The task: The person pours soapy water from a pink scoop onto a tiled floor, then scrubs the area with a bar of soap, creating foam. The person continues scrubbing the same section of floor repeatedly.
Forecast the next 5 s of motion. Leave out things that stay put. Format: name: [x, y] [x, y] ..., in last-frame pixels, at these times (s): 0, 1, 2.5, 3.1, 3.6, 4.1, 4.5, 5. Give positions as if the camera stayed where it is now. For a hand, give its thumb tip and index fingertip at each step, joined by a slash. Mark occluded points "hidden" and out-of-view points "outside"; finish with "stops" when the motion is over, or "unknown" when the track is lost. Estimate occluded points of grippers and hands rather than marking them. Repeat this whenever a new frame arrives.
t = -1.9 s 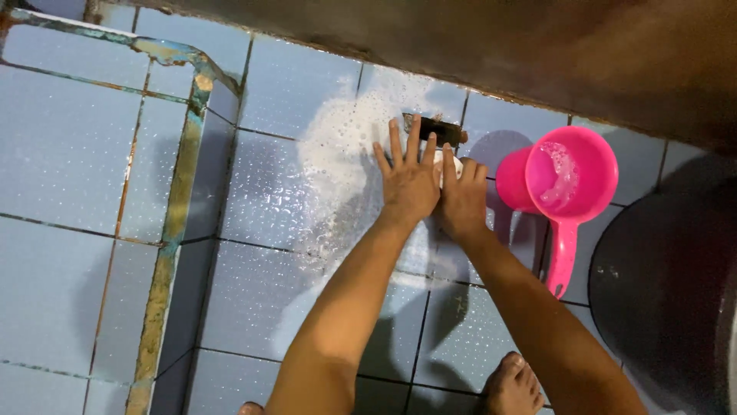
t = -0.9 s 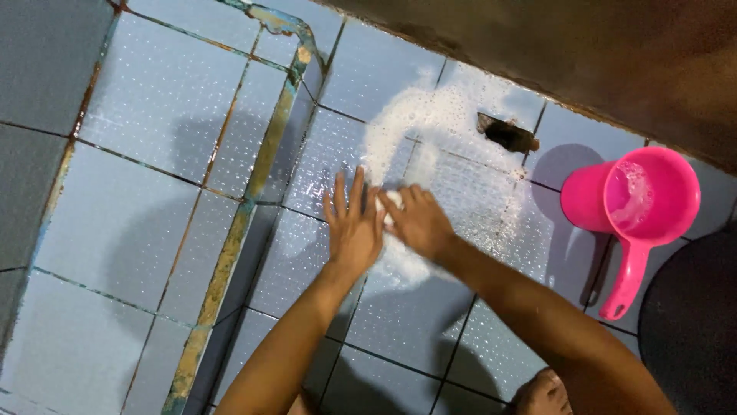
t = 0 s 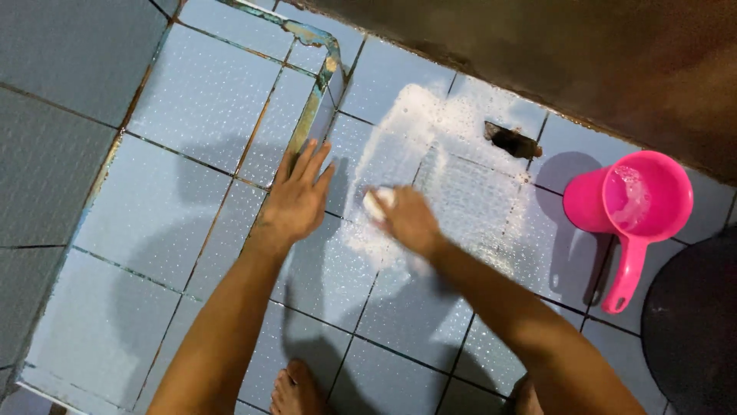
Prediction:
small white oval scrub brush with purple rim: [380, 204] [452, 141] [441, 229] [394, 172] [450, 210] [444, 208] [444, 179] [396, 252]
left hand: [321, 193]/[332, 168] [368, 197]/[373, 178] [443, 217]/[436, 188] [374, 179]/[365, 163] [378, 191]/[376, 177] [376, 189]/[375, 177] [368, 194]/[369, 184] [358, 194]/[358, 184]
right hand: [374, 222]/[369, 188] [438, 154]/[449, 123] [436, 246]/[438, 205] [385, 187]/[381, 154] [437, 225]/[435, 197] [432, 220]/[431, 192] [432, 194]/[434, 167] [389, 267]/[385, 244]

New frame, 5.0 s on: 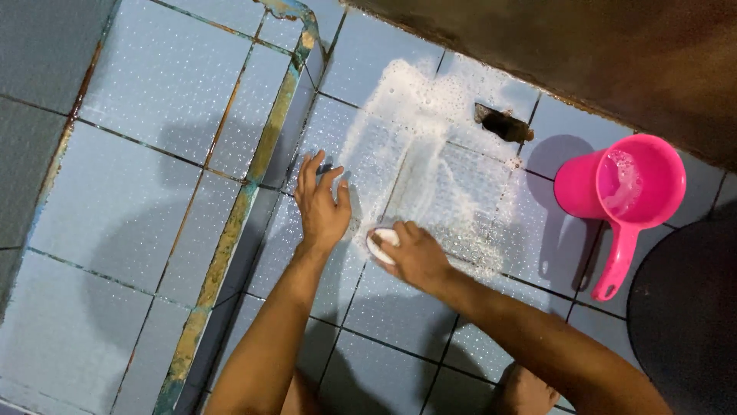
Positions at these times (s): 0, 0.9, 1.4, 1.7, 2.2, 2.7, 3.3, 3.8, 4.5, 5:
small white oval scrub brush with purple rim: [385, 244] [379, 246] [389, 205] [380, 183] [393, 200] [433, 228] [409, 212] [366, 186] [375, 190] [417, 232]
left hand: [342, 185]/[342, 174] [344, 188]/[344, 176] [340, 186]/[339, 175] [343, 183]/[344, 173] [346, 187]/[347, 177] [344, 187]/[345, 176] [344, 183]/[347, 173] [334, 188]/[334, 177] [340, 187]/[345, 177] [390, 209]/[395, 192]
right hand: [378, 260]/[373, 236] [374, 263]/[371, 240] [378, 216]/[372, 192] [370, 197]/[365, 169] [385, 212]/[378, 194] [425, 241]/[419, 223] [398, 224]/[391, 201] [356, 199]/[350, 172] [366, 206]/[360, 178] [408, 249]/[421, 217]

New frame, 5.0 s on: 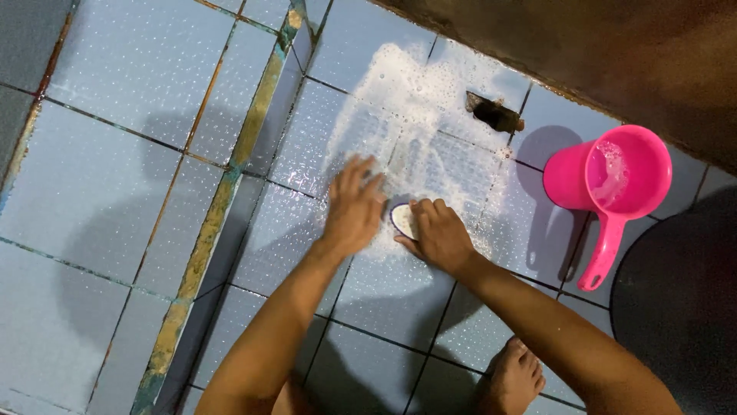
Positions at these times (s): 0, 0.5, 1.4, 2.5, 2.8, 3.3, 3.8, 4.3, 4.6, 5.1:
small white oval scrub brush with purple rim: [407, 220] [403, 119] [394, 125] [392, 117] [385, 166] [388, 189] [393, 114] [382, 239] [395, 162] [385, 221]
left hand: [379, 196]/[385, 179] [399, 115]/[400, 101] [396, 124]/[390, 123] [392, 115]/[385, 114] [385, 165]/[379, 160] [387, 191]/[383, 175] [392, 118]/[385, 111] [382, 242]/[375, 228] [396, 159]/[386, 151] [392, 224]/[378, 208]
right hand: [398, 238]/[411, 205] [400, 126]/[404, 102] [399, 138]/[401, 119] [390, 128]/[398, 113] [387, 183]/[391, 160] [380, 208]/[395, 184] [395, 126]/[401, 109] [374, 258]/[388, 238] [388, 174]/[398, 151] [380, 241]/[390, 210]

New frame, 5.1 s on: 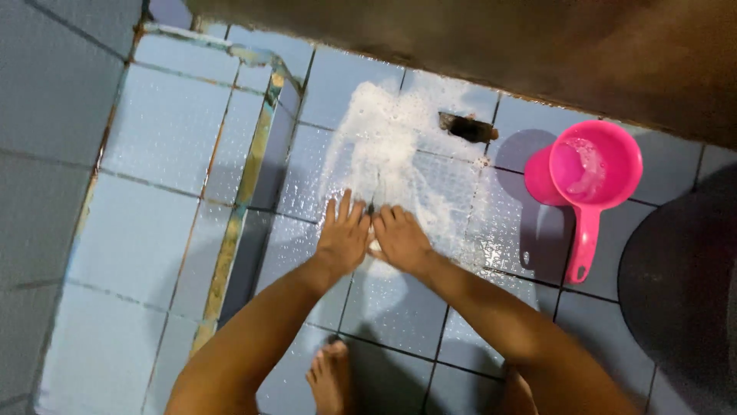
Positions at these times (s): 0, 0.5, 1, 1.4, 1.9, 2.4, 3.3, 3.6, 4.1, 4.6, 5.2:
small white oval scrub brush with purple rim: [373, 234] [373, 164] [370, 240] [376, 159] [368, 245] [364, 199] [380, 212] [374, 226] [381, 219] [340, 183] [375, 187]
left hand: [375, 235]/[365, 223] [369, 158]/[362, 158] [367, 235]/[359, 230] [367, 153]/[366, 150] [363, 243]/[356, 238] [360, 191]/[356, 188] [320, 197]/[323, 188] [315, 206]/[317, 199] [322, 205]/[327, 201] [311, 206]/[315, 201] [321, 206]/[325, 201]
right hand: [373, 253]/[379, 224] [368, 178]/[381, 150] [363, 256]/[378, 232] [371, 173]/[383, 147] [361, 258]/[369, 231] [358, 214]/[365, 178] [371, 224]/[364, 194] [366, 235]/[358, 210] [372, 229]/[367, 202] [329, 191]/[326, 166] [368, 203]/[361, 173]

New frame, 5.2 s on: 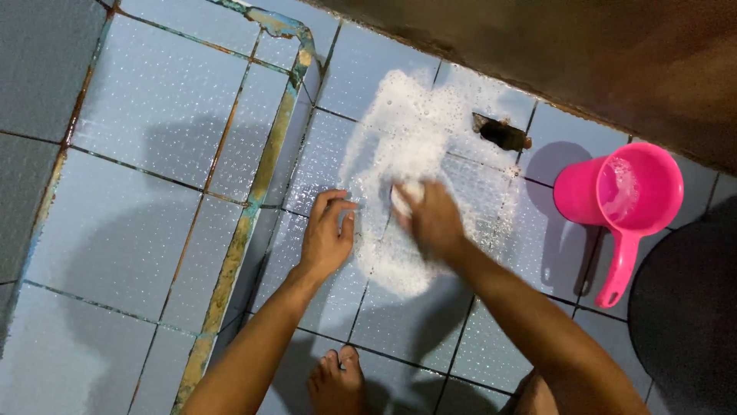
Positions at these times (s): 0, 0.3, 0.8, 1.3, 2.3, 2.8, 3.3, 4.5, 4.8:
small white oval scrub brush with purple rim: [408, 196] [415, 164] [420, 150] [422, 235] [469, 131] [396, 247] [407, 199] [392, 232] [433, 165]
left hand: [350, 215]/[354, 210] [345, 220]/[349, 215] [346, 223]/[351, 218] [348, 223]/[353, 218] [346, 221]/[354, 214] [349, 221]/[354, 216] [354, 224]/[359, 219] [358, 226]/[363, 220] [352, 229]/[358, 225]
right hand: [397, 212]/[394, 180] [402, 176]/[406, 145] [405, 165]/[408, 133] [405, 244]/[405, 220] [451, 142]/[466, 109] [385, 263]/[380, 234] [394, 213]/[398, 181] [385, 245]/[382, 222] [419, 182]/[427, 147]

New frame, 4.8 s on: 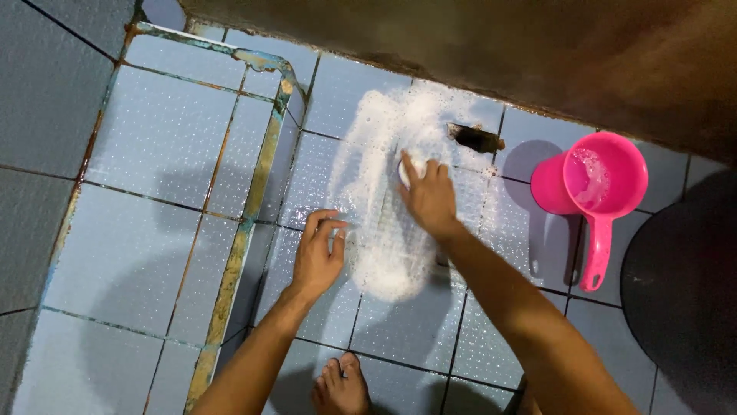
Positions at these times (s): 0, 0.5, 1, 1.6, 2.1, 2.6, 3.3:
small white oval scrub brush with purple rim: [412, 171] [380, 226] [367, 265] [400, 183] [392, 188] [363, 267] [367, 255]
right hand: [402, 187]/[405, 154] [375, 241]/[368, 217] [363, 281]/[353, 253] [392, 200]/[390, 169] [388, 205]/[379, 176] [364, 281]/[347, 258] [364, 272]/[351, 249]

